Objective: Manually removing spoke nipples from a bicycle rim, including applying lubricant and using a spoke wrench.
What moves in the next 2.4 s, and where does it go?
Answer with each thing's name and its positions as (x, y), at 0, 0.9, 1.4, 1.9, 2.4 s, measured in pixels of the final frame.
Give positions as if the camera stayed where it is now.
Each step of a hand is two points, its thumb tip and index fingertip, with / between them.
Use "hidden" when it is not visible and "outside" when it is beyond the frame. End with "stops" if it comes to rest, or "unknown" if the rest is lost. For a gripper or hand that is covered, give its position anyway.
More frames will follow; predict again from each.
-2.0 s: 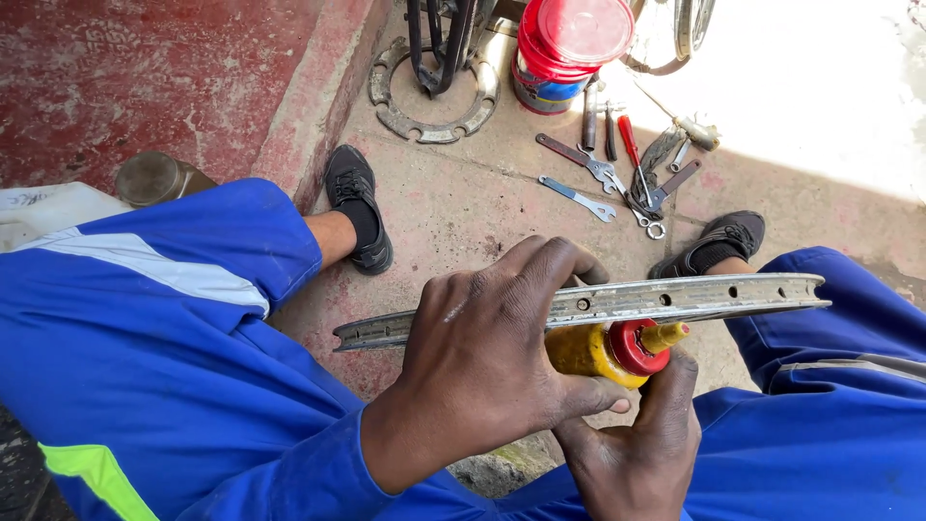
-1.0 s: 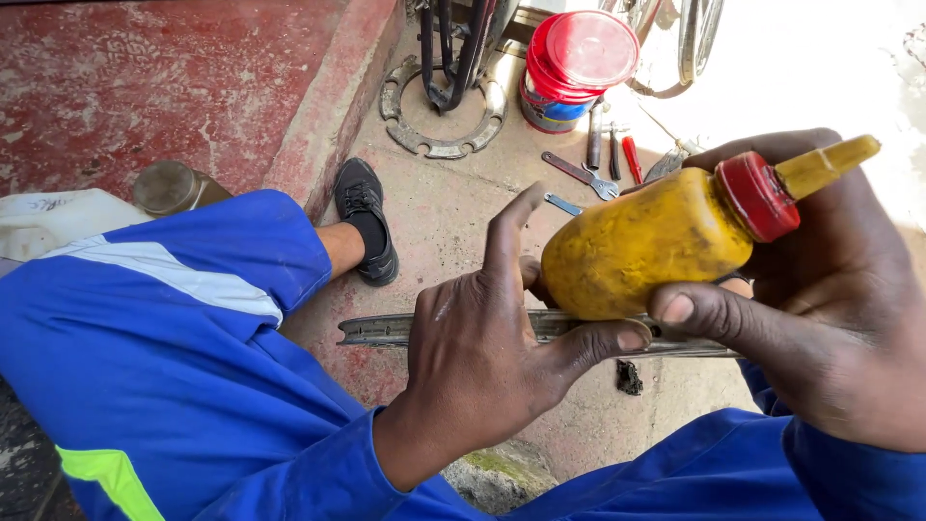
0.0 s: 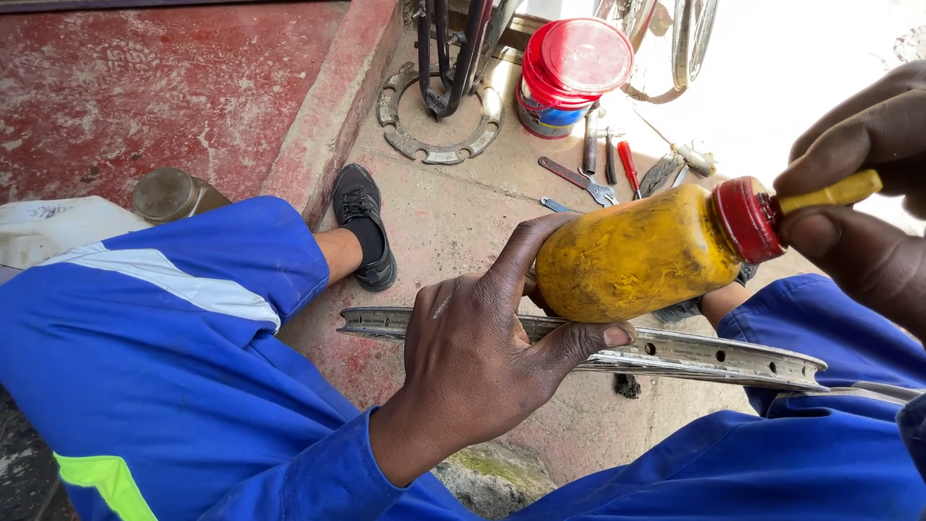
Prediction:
silver spoked bicycle wheel: (584, 347) (568, 339) (585, 317) stops
yellow oil bottle with red cap: (658, 250) (654, 238) (818, 165) (876, 232) (850, 223)
left hand: (627, 339)/(574, 221) (617, 328)/(558, 205) (628, 317)/(578, 238) (616, 300)/(572, 229) (622, 298)/(586, 229)
right hand: (789, 231)/(800, 202) (654, 316)/(670, 180) (744, 200)/(854, 102) (812, 302)/(855, 167) (881, 217)/(825, 179)

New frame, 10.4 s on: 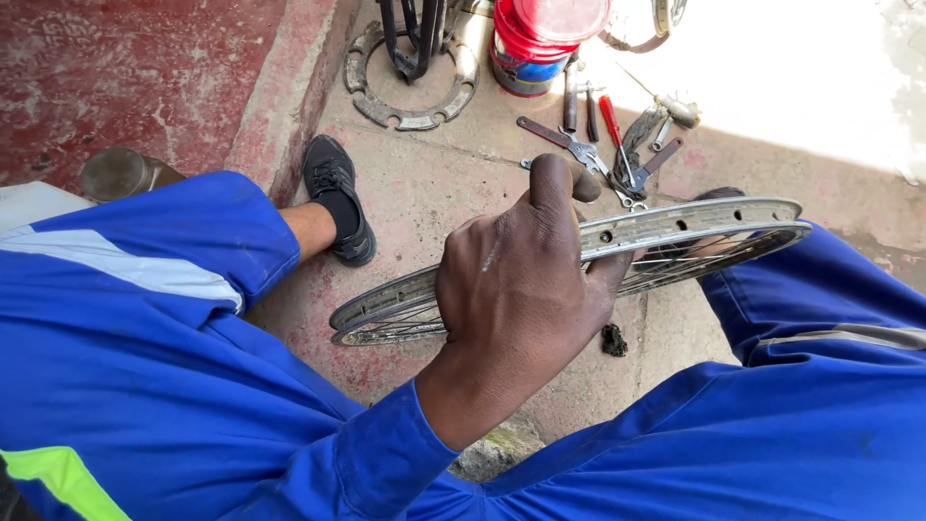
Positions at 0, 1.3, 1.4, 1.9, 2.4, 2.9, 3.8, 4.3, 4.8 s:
silver spoked bicycle wheel: (579, 268) (555, 252) (560, 249) (552, 240) (545, 237) (539, 246) (543, 259) (534, 254) (544, 258)
left hand: (624, 241)/(576, 184) (596, 195)/(536, 146) (593, 196)/(533, 146) (567, 188)/(516, 139) (575, 224)/(547, 154) (560, 201)/(518, 176) (572, 220)/(531, 197) (573, 203)/(526, 177) (568, 215)/(532, 191)

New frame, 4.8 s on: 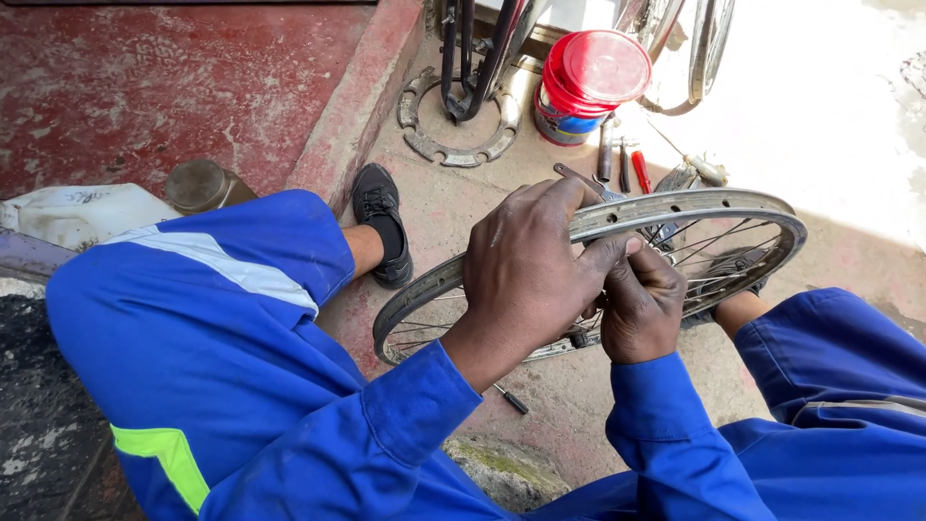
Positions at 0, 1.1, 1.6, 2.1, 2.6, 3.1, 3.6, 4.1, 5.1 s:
left hand: (619, 240)/(588, 217) (627, 232)/(579, 196) (628, 243)/(590, 226) (644, 244)/(594, 209) (631, 240)/(597, 208) (618, 233)/(583, 201) (625, 235)/(600, 202) (624, 234)/(593, 200) (653, 235)/(600, 215)
right hand: (617, 246)/(598, 253) (608, 254)/(604, 256) (635, 247)/(607, 272) (636, 254)/(603, 270) (633, 238)/(608, 248) (617, 246)/(600, 243) (604, 253)/(617, 225) (570, 258)/(620, 237) (634, 248)/(605, 264)

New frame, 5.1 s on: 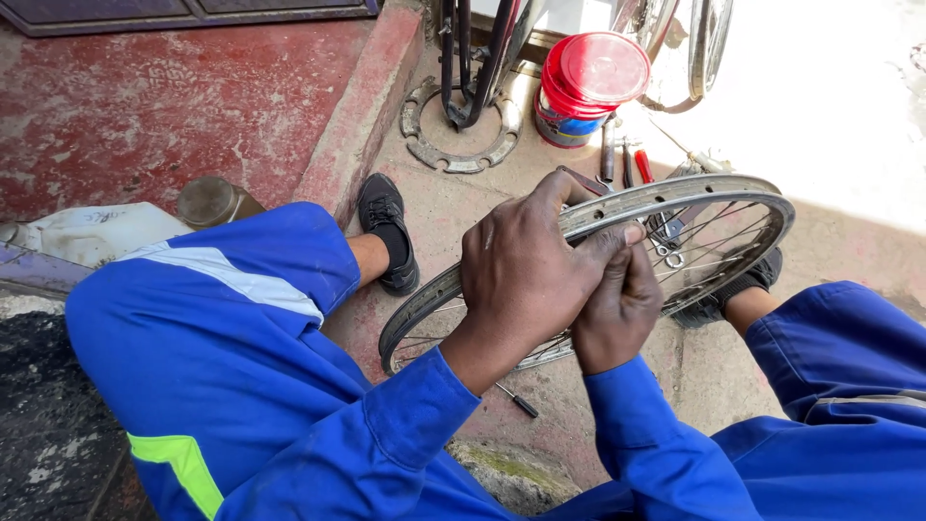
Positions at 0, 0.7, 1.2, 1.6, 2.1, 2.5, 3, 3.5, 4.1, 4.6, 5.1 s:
silver spoked bicycle wheel: (587, 274) (575, 268) (587, 275) (581, 274) (577, 281) (567, 274) stops
left hand: (632, 232)/(581, 214) (605, 223)/(561, 213) (613, 232)/(577, 213) (612, 230)/(557, 236) (604, 239)/(563, 233) (596, 233)/(550, 236) (607, 239)/(550, 237) (601, 230)/(550, 221) (593, 233)/(544, 230) (595, 239)/(553, 233) (608, 234)/(556, 229)
right hand: (619, 245)/(592, 262) (567, 260)/(604, 230) (618, 235)/(588, 265) (579, 259)/(594, 243) (614, 239)/(589, 259) (571, 266)/(590, 243) (609, 242)/(578, 271) (593, 247)/(569, 266) (587, 260)/(603, 239) (606, 242)/(573, 265) (593, 256)/(576, 254)

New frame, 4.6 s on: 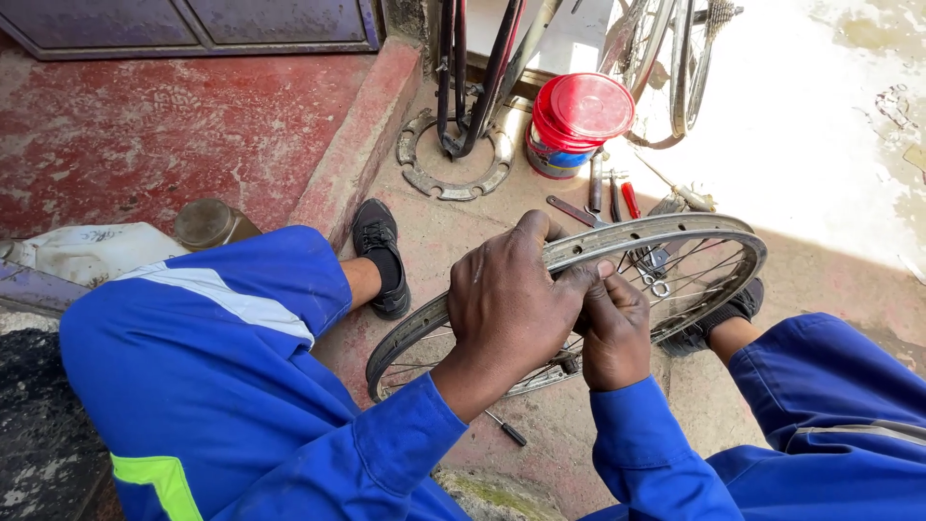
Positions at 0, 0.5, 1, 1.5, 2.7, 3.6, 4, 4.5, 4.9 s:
silver spoked bicycle wheel: (567, 305) (566, 302) (565, 303) (572, 306) (582, 305) (577, 213) (580, 235) (582, 294) (597, 305)
left hand: (591, 266)/(552, 259) (603, 261)/(555, 255) (594, 260)/(547, 257) (602, 268)/(566, 254) (586, 273)/(571, 250) (551, 202)/(538, 185) (555, 219)/(536, 201) (571, 282)/(560, 258) (576, 306)/(564, 282)
right hand: (601, 268)/(570, 289) (589, 281)/(572, 279) (593, 279)/(600, 266) (603, 271)/(577, 309) (594, 281)/(588, 273) (478, 397)/(475, 370) (503, 393)/(507, 372) (510, 455)/(507, 441) (560, 425)/(538, 375)

